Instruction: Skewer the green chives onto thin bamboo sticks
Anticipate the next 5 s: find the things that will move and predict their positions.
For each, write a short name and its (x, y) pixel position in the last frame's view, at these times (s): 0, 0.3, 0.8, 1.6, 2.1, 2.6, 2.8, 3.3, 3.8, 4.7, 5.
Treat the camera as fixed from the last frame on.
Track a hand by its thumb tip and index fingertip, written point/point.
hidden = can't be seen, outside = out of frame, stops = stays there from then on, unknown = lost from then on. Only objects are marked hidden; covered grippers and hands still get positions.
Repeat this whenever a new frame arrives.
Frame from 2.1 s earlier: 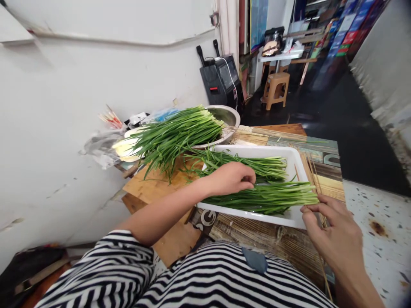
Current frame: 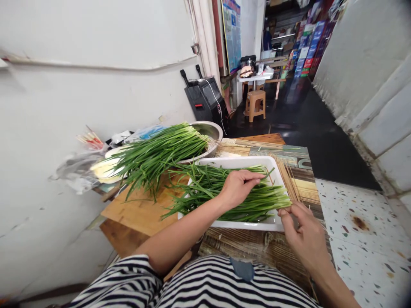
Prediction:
left hand: (260, 183)/(266, 179) (256, 182)/(253, 181) (256, 179)/(256, 178) (257, 167)/(258, 163) (261, 169)/(263, 166) (264, 171)/(266, 166) (266, 173)/(269, 169) (249, 169)/(249, 170) (251, 172)/(249, 173) (265, 168)/(268, 165) (265, 167)/(269, 165)
right hand: (283, 210)/(283, 220) (284, 213)/(282, 219) (283, 210)/(283, 212) (282, 204)/(278, 207) (282, 204)/(278, 208) (284, 206)/(280, 212) stops

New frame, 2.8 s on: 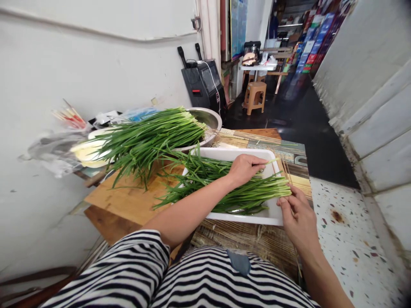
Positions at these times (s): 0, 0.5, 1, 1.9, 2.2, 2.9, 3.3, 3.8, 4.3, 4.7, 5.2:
left hand: (265, 167)/(268, 163) (248, 162)/(247, 163) (249, 165)/(247, 165) (264, 161)/(268, 159) (265, 161)/(268, 159) (265, 165)/(268, 163) (264, 164)/(268, 164) (250, 166)/(252, 166) (242, 183)/(242, 184) (248, 170)/(248, 171) (264, 161)/(269, 160)
right hand: (282, 199)/(276, 205) (283, 204)/(280, 208) (282, 202)/(279, 204) (282, 199)/(278, 205) (283, 199)/(279, 206) (283, 199)/(279, 206) (284, 197)/(280, 203) (284, 200)/(280, 205) (283, 208)/(279, 213) (285, 207)/(281, 211) (285, 204)/(284, 214)

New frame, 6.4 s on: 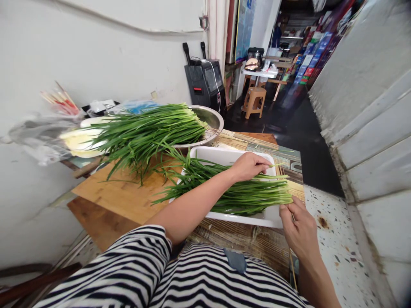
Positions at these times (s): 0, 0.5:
single green chive stalk: (264, 167) (267, 176)
left hand: (267, 167)/(272, 168) (270, 175)/(275, 176)

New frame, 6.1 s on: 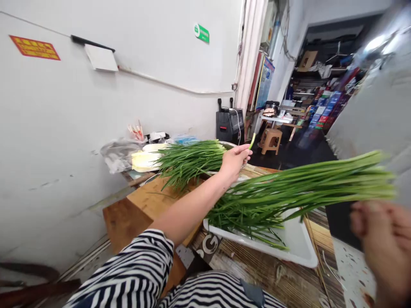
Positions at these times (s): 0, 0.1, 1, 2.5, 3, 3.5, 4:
single green chive stalk: (248, 151) (264, 159) (281, 189) stops
left hand: (250, 152)/(252, 148) (265, 159)/(267, 156) (284, 191)/(289, 190) stops

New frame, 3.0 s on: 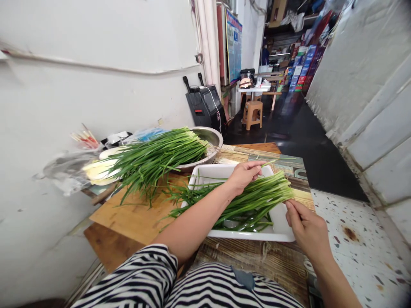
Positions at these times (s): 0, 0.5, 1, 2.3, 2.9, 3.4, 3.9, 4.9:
bunch of chives on a bamboo skewer: (253, 198) (254, 198) (254, 198) (279, 197) (255, 213) (259, 213) (255, 209) (256, 208)
left hand: (262, 168)/(267, 163) (262, 168)/(267, 163) (262, 169)/(268, 163) (263, 217)/(266, 206) (249, 182)/(250, 182) (259, 185)/(258, 187) (270, 180)/(271, 182) (274, 181)/(276, 178)
right hand: (287, 206)/(282, 203) (287, 206)/(283, 203) (288, 207)/(283, 205) (310, 211)/(307, 206) (297, 233)/(296, 232) (298, 232)/(295, 230) (294, 223)/(289, 223) (294, 222)/(289, 223)

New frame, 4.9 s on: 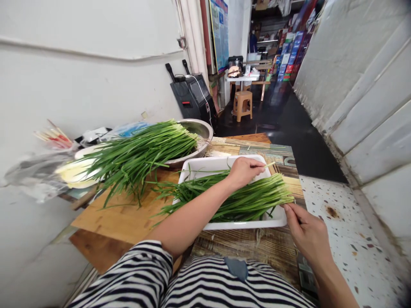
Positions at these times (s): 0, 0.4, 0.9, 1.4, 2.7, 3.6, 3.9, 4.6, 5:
left hand: (265, 170)/(267, 167) (267, 175)/(269, 173) (246, 173)/(246, 174) (247, 172)/(246, 175) (266, 172)/(267, 169) (266, 172)/(269, 169) (267, 172)/(268, 168) (255, 166)/(265, 164) (244, 170)/(244, 168)
right hand: (285, 208)/(280, 209) (286, 208)/(281, 208) (289, 216)/(285, 214) (288, 216)/(284, 214) (286, 211)/(281, 209) (286, 211)/(281, 209) (286, 211)/(281, 209) (286, 211)/(282, 209) (288, 216)/(286, 214)

